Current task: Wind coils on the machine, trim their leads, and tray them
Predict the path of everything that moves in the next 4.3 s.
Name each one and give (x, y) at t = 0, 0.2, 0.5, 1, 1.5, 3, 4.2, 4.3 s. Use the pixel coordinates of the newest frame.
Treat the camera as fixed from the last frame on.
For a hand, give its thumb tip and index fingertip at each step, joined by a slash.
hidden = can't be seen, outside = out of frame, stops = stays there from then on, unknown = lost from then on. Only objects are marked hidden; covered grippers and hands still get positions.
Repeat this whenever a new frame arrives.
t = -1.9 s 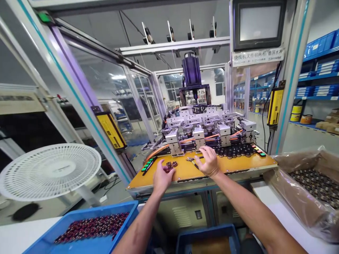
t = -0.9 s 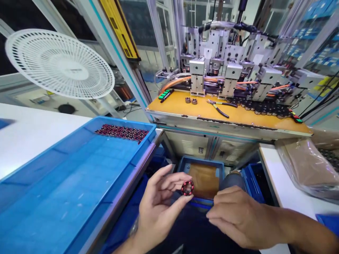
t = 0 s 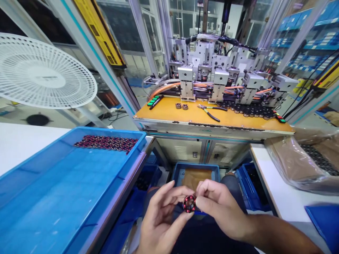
red-wire wound stator coil: (189, 204) (186, 203) (190, 207) (193, 207) (195, 213) (195, 219) (193, 230) (193, 229)
left hand: (187, 210)/(172, 183) (185, 210)/(181, 194) (191, 219)/(192, 199) (191, 217)/(192, 201) (196, 223)/(197, 204) (196, 235)/(195, 215) outside/(198, 223) (190, 253)/(198, 221)
right hand: (196, 202)/(201, 205) (201, 200)/(204, 209) (194, 204)/(202, 207) (198, 210)/(205, 213) (206, 214)/(212, 213) (203, 215)/(206, 225) (203, 240)/(202, 232) (203, 238)/(202, 231)

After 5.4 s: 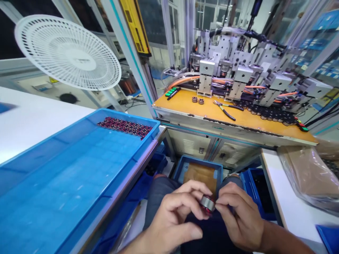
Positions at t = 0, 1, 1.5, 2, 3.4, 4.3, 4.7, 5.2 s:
red-wire wound stator coil: (208, 205) (201, 213) (201, 202) (203, 214) (198, 205) (201, 188) (202, 185) (206, 184)
left hand: (201, 235)/(201, 221) outside/(175, 223) (201, 229)/(196, 207) (193, 214)/(203, 210) (192, 194)/(206, 203) (199, 198)/(196, 190) (192, 184)/(193, 179) (208, 195)/(208, 179)

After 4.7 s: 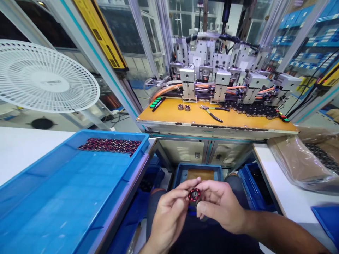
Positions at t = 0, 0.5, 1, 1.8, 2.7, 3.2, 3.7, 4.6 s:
red-wire wound stator coil: (194, 195) (199, 193) (201, 198) (199, 209) (168, 198) (181, 190) (179, 195) (181, 196)
cutting pliers with green and black handles: (211, 112) (211, 112) (211, 112) (211, 112) (213, 118) (228, 218) (206, 216) (211, 207)
left hand: (185, 197)/(186, 190) (202, 203)/(200, 188) (200, 205)/(202, 193) (198, 216)/(204, 208) (166, 208)/(169, 203) (178, 201)/(182, 194) (176, 207)/(181, 200) (177, 208)/(182, 205)
right hand: (195, 205)/(193, 197) (207, 200)/(203, 196) (208, 201)/(207, 206) (209, 206)/(215, 214) (212, 126)/(216, 119) (236, 246)/(221, 206) outside/(194, 213) (218, 234)/(201, 208)

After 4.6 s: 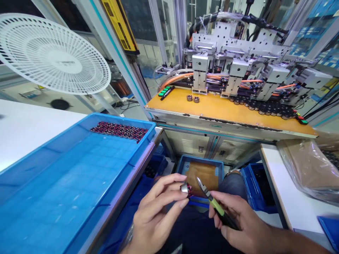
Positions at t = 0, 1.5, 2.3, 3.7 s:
cutting pliers with green and black handles: (215, 204) (211, 214) (210, 215) (220, 100)
left hand: (181, 200)/(187, 198) (181, 205)/(170, 195) (182, 205)/(169, 194) unknown
right hand: (221, 231)/(205, 203) outside/(203, 239) outside/(204, 244) (219, 107)/(220, 100)

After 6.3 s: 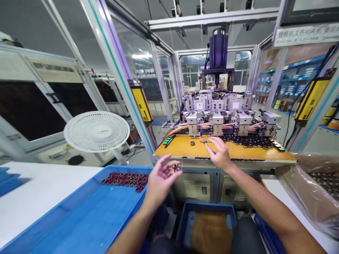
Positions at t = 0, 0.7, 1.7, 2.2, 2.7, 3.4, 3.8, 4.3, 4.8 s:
copper-wire wound stator coil: (176, 167) (191, 237) (193, 233) (192, 237) (196, 242) outside (199, 249) outside outside
left hand: (181, 170)/(170, 156) (187, 248)/(174, 215) (190, 245)/(178, 213) (193, 250)/(193, 229) (196, 252)/(196, 234) outside/(203, 247) outside/(200, 240) outside/(199, 250) outside/(198, 248)
right hand: (208, 148)/(206, 142) (208, 243)/outside (194, 234)/(201, 233) (195, 231)/(203, 236) (203, 249)/(211, 243) (193, 237)/(201, 238) (202, 245)/(206, 245) (201, 250)/outside outside

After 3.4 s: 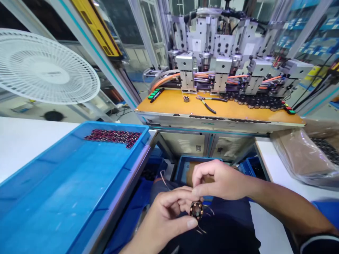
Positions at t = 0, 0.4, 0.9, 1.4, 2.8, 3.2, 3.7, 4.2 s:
copper-wire wound stator coil: (197, 210) (193, 205) (190, 215) (187, 219) (195, 207) (194, 196) (192, 216) (183, 207)
left hand: (195, 226)/(198, 201) (195, 217)/(195, 199) (190, 235)/(194, 207) (192, 245)/(192, 207) (193, 221)/(200, 197) (189, 227)/(190, 207) (186, 217)/(196, 211) outside/(159, 221)
right hand: (187, 198)/(196, 196) (197, 205)/(202, 202) (196, 209)/(196, 217) (196, 215)/(198, 223) (205, 206)/(201, 209) (207, 195)/(203, 201) (202, 213)/(202, 219) (197, 203)/(193, 210)

